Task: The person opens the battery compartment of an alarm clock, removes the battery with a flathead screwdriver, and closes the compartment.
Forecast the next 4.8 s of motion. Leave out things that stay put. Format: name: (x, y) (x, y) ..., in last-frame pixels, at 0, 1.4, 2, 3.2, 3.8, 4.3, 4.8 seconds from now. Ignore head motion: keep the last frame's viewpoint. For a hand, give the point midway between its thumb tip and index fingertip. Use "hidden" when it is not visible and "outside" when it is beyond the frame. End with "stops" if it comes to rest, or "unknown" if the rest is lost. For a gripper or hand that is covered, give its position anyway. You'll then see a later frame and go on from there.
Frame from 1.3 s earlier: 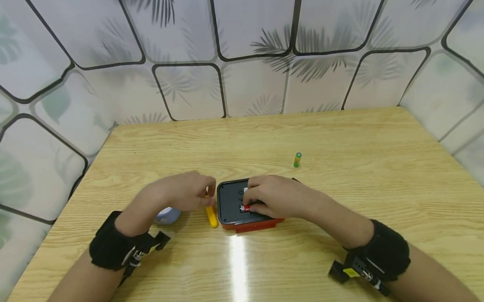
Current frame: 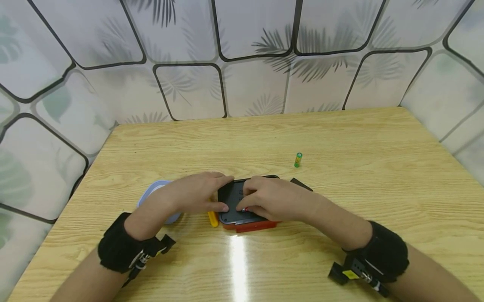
red battery: hidden (250, 202) (261, 191) (301, 139) hidden hidden hidden
right hand: (243, 212) (248, 208) (252, 196) (295, 136) (303, 145) (301, 149) (301, 152)

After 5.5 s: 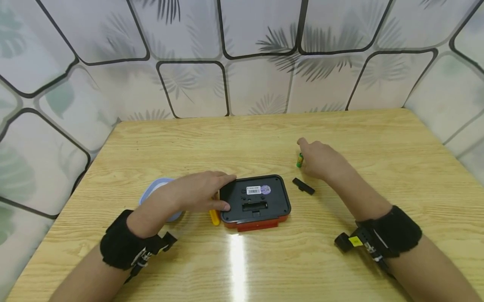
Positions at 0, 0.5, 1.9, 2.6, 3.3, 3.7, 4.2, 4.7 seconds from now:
black battery cover: (303, 186) (303, 186) hidden hidden (289, 168) (278, 159) (257, 176) (252, 182)
left hand: (233, 192) (233, 192) (233, 191) (234, 191) (234, 190) (240, 183) (247, 187) (244, 189)
right hand: (302, 154) (303, 151) (293, 184) (296, 177) (288, 166) (275, 158) (256, 176) (253, 186)

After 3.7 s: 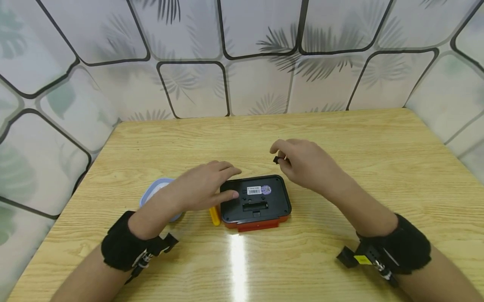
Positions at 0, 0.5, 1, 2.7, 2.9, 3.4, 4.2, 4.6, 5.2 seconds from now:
black battery cover: (278, 159) (257, 176) (253, 183) (252, 204) stops
left hand: (240, 183) (248, 187) (244, 190) (244, 210) (243, 210) (242, 211) (245, 208) (247, 207) (244, 193)
right hand: (275, 158) (256, 177) (253, 186) (260, 207) (260, 210) (263, 209) (258, 212) (259, 210) (249, 200)

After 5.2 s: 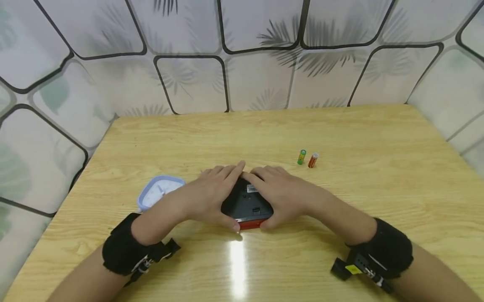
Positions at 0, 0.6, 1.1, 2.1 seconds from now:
red alarm clock: (249, 202) (248, 159) (244, 156) (243, 169)
black battery cover: (253, 204) (258, 169) hidden hidden
left hand: (244, 192) (233, 159) (253, 172) (235, 165)
right hand: (249, 199) (255, 164) (253, 162) (255, 167)

